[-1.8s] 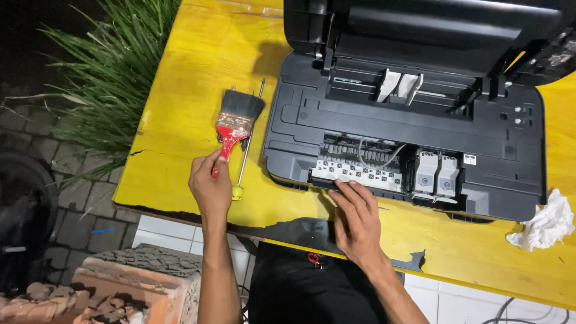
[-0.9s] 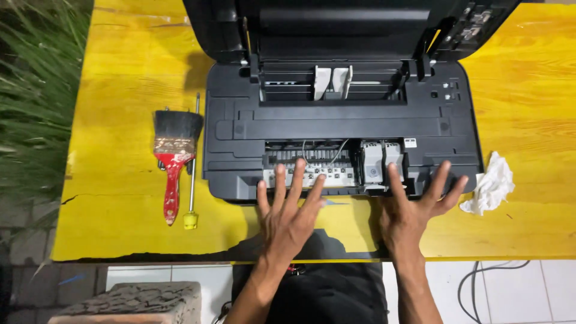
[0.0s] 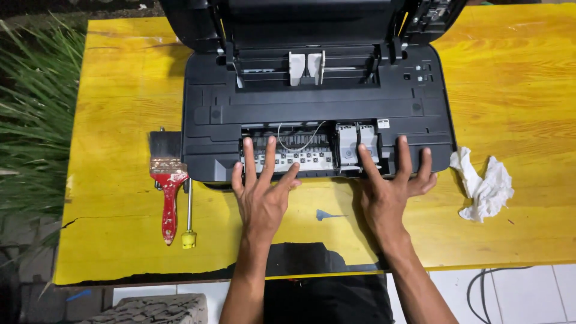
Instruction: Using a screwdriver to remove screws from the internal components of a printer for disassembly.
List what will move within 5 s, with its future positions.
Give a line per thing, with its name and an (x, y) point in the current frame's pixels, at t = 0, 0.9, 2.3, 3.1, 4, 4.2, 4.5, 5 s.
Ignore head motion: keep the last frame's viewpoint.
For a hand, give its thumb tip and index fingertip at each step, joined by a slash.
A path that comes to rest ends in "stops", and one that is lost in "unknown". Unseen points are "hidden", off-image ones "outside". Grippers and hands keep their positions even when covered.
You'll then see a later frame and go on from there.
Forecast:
long screwdriver with yellow handle: (190, 193) (190, 193) (190, 193) (184, 197) (393, 230) (411, 242) (396, 261) (396, 258)
left hand: (302, 184)/(297, 170) (301, 191)/(299, 177) (255, 209)/(264, 198) (197, 240)/(207, 226) (406, 262)/(408, 260) (424, 269)/(422, 274) (397, 213)/(399, 208) (402, 200)/(403, 202)
right hand: (372, 171)/(359, 148) (367, 177)/(361, 152) (372, 188)/(391, 163) (366, 204)/(364, 195) (413, 223)/(408, 214) (421, 227)/(420, 221) (401, 237)/(399, 234) (400, 238)/(396, 233)

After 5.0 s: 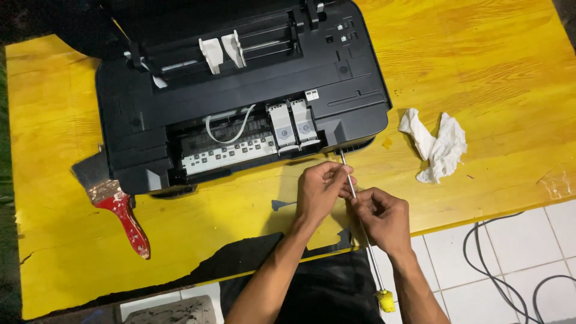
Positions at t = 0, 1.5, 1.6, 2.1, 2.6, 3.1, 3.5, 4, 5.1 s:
left hand: (349, 169)/(352, 171) (348, 167)/(349, 173) (348, 167)/(350, 172) (346, 164)/(357, 161) (348, 160)/(356, 158) (255, 159)/(263, 169) (255, 157)/(256, 167) (346, 159)/(354, 157) (346, 157)/(351, 160)
right hand: (355, 208)/(349, 203) (344, 185)/(352, 191) (345, 183)/(351, 191) (341, 180)/(346, 191) (342, 172)/(341, 179) (346, 174)/(342, 180) (344, 176)/(340, 181) (345, 173)/(343, 183) (361, 246)/(350, 246)

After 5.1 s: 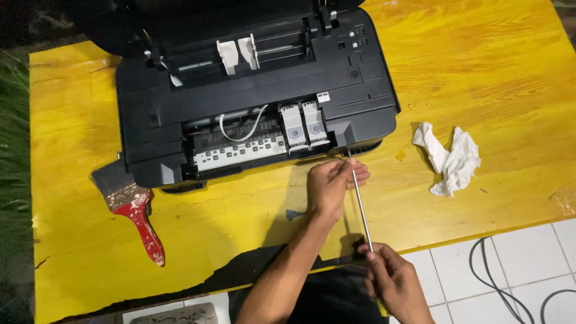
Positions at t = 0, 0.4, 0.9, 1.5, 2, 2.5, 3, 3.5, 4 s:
left hand: (356, 162)/(361, 165) (356, 163)/(359, 165) (357, 167)/(366, 169) (358, 166)/(364, 167) (357, 165)/(363, 168) (358, 165)/(363, 169) (354, 164)/(364, 165) (354, 164)/(366, 165) (334, 160)/(326, 156)
right hand: (368, 253)/(357, 253) (366, 238)/(354, 248) (369, 239)/(364, 234) (384, 270)/(375, 276) (384, 266)/(375, 280) (379, 264)/(374, 280) (384, 268)/(381, 267) (379, 265)/(365, 267) (390, 267)/(377, 260)

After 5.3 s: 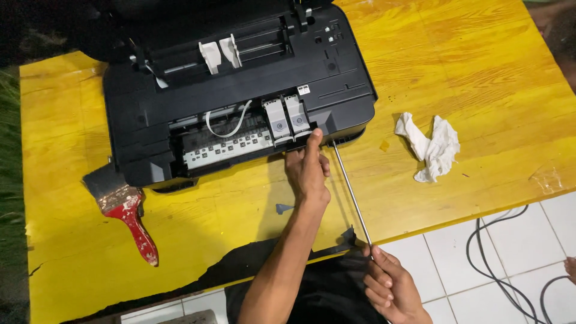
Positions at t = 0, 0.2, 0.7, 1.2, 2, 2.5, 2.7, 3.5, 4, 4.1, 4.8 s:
long screwdriver with yellow handle: (362, 221) (360, 220) (365, 219) (358, 220) (354, 213) (356, 212) (357, 215) (350, 216) (357, 218) (355, 218) (350, 219)
left hand: (318, 133)/(321, 155) (319, 134)/(321, 149) (341, 154)/(317, 153) (338, 146)/(342, 157) (352, 156)/(345, 156) (345, 149)/(351, 158) (339, 148)/(346, 158) (345, 151)/(345, 164) (349, 154)/(340, 159) (345, 152)/(339, 158) (349, 153)/(345, 159)
right hand: (374, 249)/(365, 254) (371, 250)/(363, 258) (378, 245)/(359, 248) (358, 218)/(342, 226) (337, 167)/(334, 172) (338, 168)/(333, 175) (347, 190)/(336, 196) (339, 190)/(334, 194) (337, 194)/(346, 195) (335, 193)/(344, 193) (335, 196)/(343, 199)

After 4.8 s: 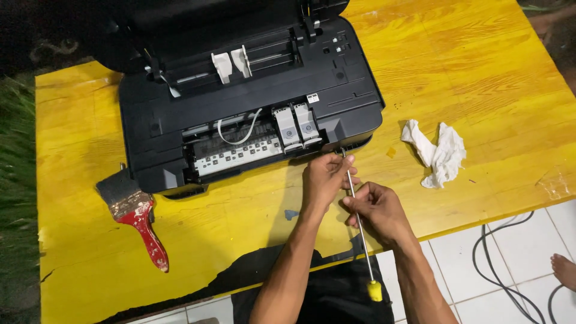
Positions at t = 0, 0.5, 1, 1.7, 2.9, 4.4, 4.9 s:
long screwdriver with yellow handle: (360, 224) (370, 224) (372, 225) (373, 225) (373, 225) (364, 230) (287, 250)
left hand: (358, 159)/(354, 165) (355, 158)/(352, 167) (350, 157)/(349, 167) (342, 157)/(349, 161) (347, 160)/(355, 160) (316, 161)/(322, 159) (188, 234)/(190, 234)
right hand: (344, 201)/(352, 204) (353, 195)/(357, 199) (358, 192)/(357, 196) (357, 203)/(361, 198) (362, 196)/(367, 193) (341, 207)/(337, 195) (254, 245)/(248, 235)

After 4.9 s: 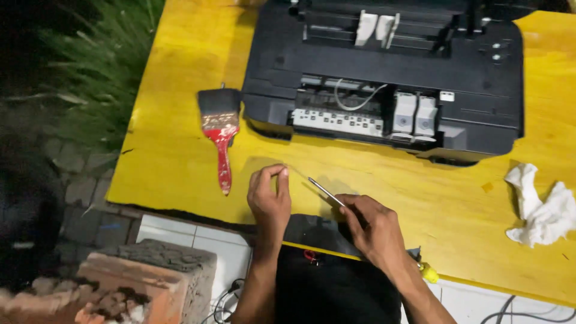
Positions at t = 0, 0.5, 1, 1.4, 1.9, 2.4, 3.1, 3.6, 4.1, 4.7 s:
long screwdriver with yellow handle: (373, 229) (347, 216) (286, 186) (289, 183) (385, 192) (440, 194) (464, 202) (567, 208) outside outside
black inkjet printer: (383, 67) (383, 67) (383, 67) (383, 67) (383, 67) (383, 67) (398, 76) (395, 89) stops
small metal screw: (285, 166) (247, 162) (251, 163) (249, 163) (253, 163) stops
left hand: (283, 170)/(283, 170) (245, 162)/(243, 160) (253, 168)/(244, 161) (248, 169)/(244, 159) (271, 155)/(269, 148) (379, 143)/(381, 133) (353, 159)/(375, 153) (406, 167)/(419, 155) (502, 82)/(533, 94) (570, 50)/outside
right hand: (342, 209)/(338, 197) (314, 200)/(311, 186) (260, 171)/(257, 165) (264, 170)/(260, 162) (372, 163)/(368, 154) (422, 171)/(426, 162) (442, 172)/(443, 167) (492, 167)/(482, 162) (550, 81)/(553, 91) outside

